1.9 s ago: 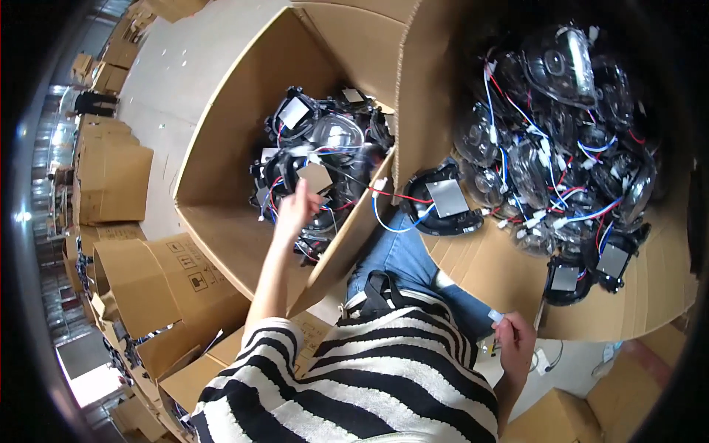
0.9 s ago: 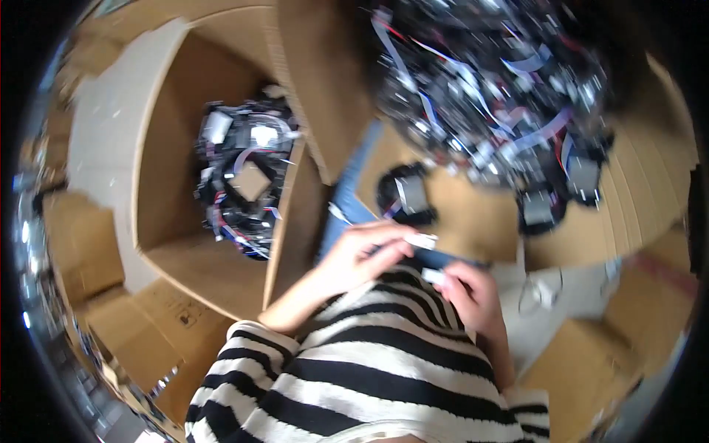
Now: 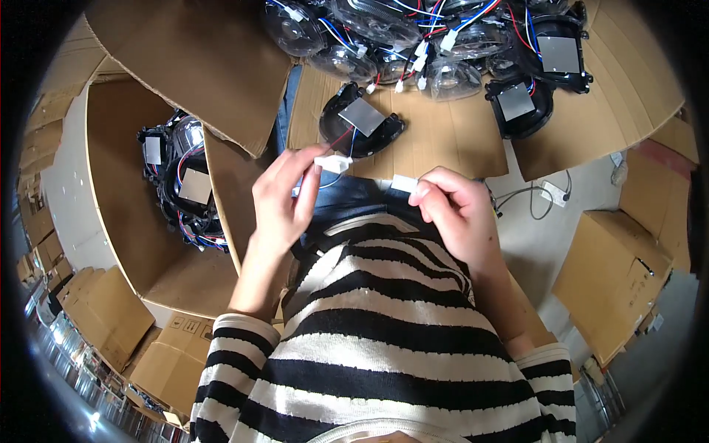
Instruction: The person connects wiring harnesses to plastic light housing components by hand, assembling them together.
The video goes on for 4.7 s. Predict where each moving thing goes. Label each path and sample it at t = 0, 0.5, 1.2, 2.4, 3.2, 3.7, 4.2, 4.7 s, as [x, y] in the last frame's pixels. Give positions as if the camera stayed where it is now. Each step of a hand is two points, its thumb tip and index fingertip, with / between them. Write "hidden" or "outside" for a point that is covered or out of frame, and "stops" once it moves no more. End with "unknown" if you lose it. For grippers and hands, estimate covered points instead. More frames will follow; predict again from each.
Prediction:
white test plug on a cable: [404, 184] [408, 197] [413, 174] [426, 224] [416, 240] [435, 233] [422, 223] [411, 226]
black light housing with wires: [361, 122] [359, 124] [363, 125] [392, 157] [419, 156] [113, 190] [137, 172] [178, 145]
left hand: [311, 169]/[320, 152] [312, 185]/[310, 184] [338, 174]/[336, 160] [386, 208]/[391, 215] [369, 236]/[380, 227] unknown
right hand: [417, 191]/[416, 199] [421, 199]/[416, 208] [425, 173]/[427, 189] [447, 234]/[450, 230] [449, 246]/[447, 241] [454, 234]/[453, 232] [442, 224]/[443, 221] [429, 234]/[432, 229]

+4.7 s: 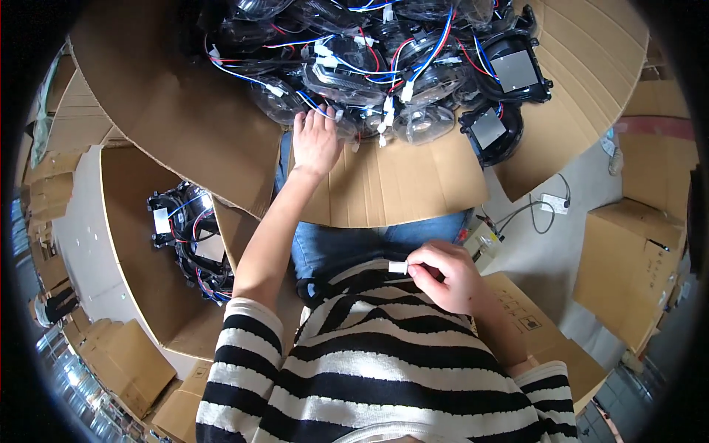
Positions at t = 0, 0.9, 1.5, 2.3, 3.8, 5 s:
white test plug on a cable: [398, 267] [396, 262] [394, 269] [391, 273] [408, 275] [404, 207]
black light housing with wires: [330, 122] [344, 163] [343, 171] [334, 177] [343, 196] [345, 186]
left hand: [342, 134]/[332, 111] [339, 144]/[311, 128] [324, 164]/[319, 163] [308, 164]/[304, 156] [358, 244]/[376, 238] [348, 219]/[361, 175]
right hand: [415, 271]/[416, 267] [412, 264]/[413, 260] [413, 272]/[414, 268] [401, 276]/[405, 271] [428, 270]/[422, 270] [421, 211]/[422, 209]

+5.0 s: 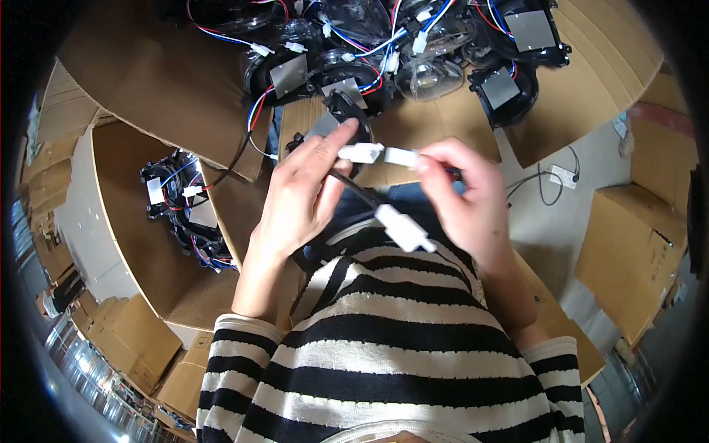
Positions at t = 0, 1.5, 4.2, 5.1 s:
white test plug on a cable: [401, 158] [403, 226] hidden [424, 216]
black light housing with wires: [332, 135] [270, 175] [205, 207] [205, 207]
black light housing with wires: [281, 75] hidden [276, 74] [349, 160]
left hand: [339, 173]/[352, 124] [337, 202]/[348, 185] [227, 102]/[240, 95] [356, 214]/[357, 228]
right hand: [421, 163]/[422, 162] [421, 224]/[417, 217] [617, 374]/[618, 380] [440, 222]/[440, 210]

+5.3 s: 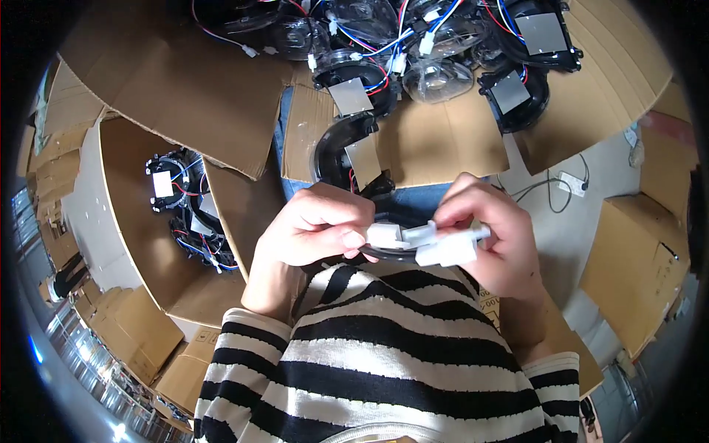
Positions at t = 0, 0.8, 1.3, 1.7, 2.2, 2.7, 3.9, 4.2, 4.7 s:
white test plug on a cable: [419, 234] [467, 209] [484, 232] [468, 233] [464, 237] [465, 244] [421, 249] [441, 229] [437, 190]
black light housing with wires: [352, 158] [376, 164] [373, 146] [358, 146] [353, 142] [351, 145] [221, 214] [199, 229] [199, 229]
black light housing with wires: [357, 89] [357, 89] [357, 89] [357, 89] [357, 89] [357, 89] [357, 89] [364, 94] [369, 100]
left hand: [364, 239]/[352, 246] [378, 212]/[385, 207] [375, 207]/[384, 196] [378, 221]/[383, 205] [361, 219]/[372, 203] [374, 235]/[379, 219] [226, 173]/[212, 162] [392, 100]/[389, 100] [401, 76]/[402, 83]
right hand: [443, 237]/[444, 227] [480, 223]/[479, 219] [499, 237]/[497, 242] [491, 237]/[489, 241] [477, 242]/[478, 245] [478, 240]/[480, 244] [442, 249]/[441, 251] [454, 228]/[456, 242] [448, 187]/[448, 198]

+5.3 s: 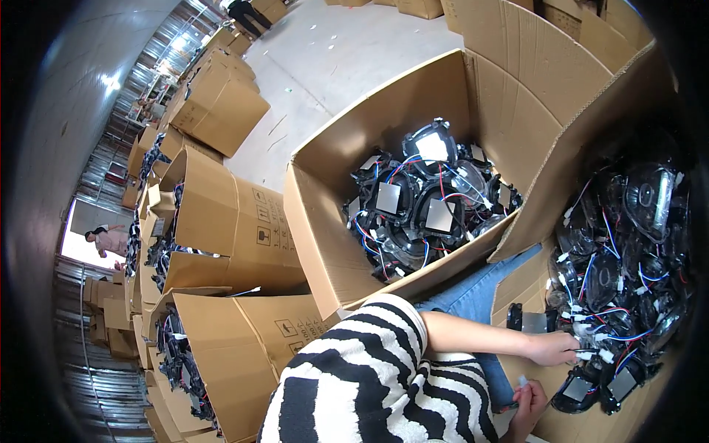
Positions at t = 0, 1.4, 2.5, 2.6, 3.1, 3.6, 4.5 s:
white test plug on a cable: [523, 381] [534, 385] [526, 409] [524, 409] [532, 401] [534, 416] [515, 405]
black light housing with wires: [534, 322] [551, 339] [552, 360] [552, 358] [552, 353] [533, 338] [544, 251]
left hand: [574, 358]/[574, 358] [530, 362]/[546, 362] [527, 380]/[534, 384] [525, 378]/[533, 382] [525, 368]/[538, 371] [494, 222]/[503, 206] [593, 331]/[597, 312]
right hand: [528, 385]/[520, 390] [534, 394]/[537, 384] [527, 421]/[524, 422] [526, 421]/[522, 422] [530, 409]/[524, 413] [536, 423]/[527, 425] [513, 415]/[507, 415]

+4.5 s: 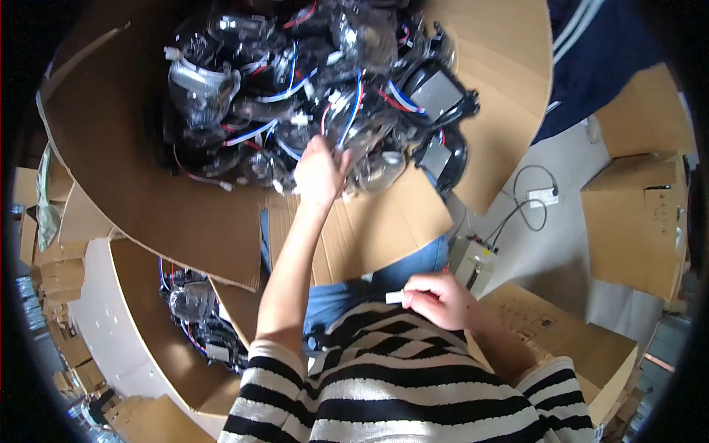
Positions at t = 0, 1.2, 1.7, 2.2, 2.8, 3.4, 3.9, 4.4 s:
white test plug on a cable: [394, 297] [389, 282] [382, 297] [384, 303] [380, 301] [377, 293] stops
black light housing with wires: [360, 138] [326, 239] [316, 261] [318, 274] [313, 269] stops
black light housing with wires: hidden [323, 225] [323, 225] [323, 225] [323, 225] [288, 237] [300, 218] [312, 284]
left hand: [351, 154]/[329, 151] [316, 265]/[327, 269] [293, 292]/[298, 298] [296, 323]/[289, 322] [292, 229]/[305, 236] [231, 182]/[249, 170] [331, 261]/[336, 241] [301, 231]/[321, 225]
right hand: [408, 298]/[408, 304] [399, 284]/[398, 289] [393, 297]/[394, 302] [394, 302]/[394, 306] [394, 300]/[395, 304] [388, 292]/[387, 296] stops

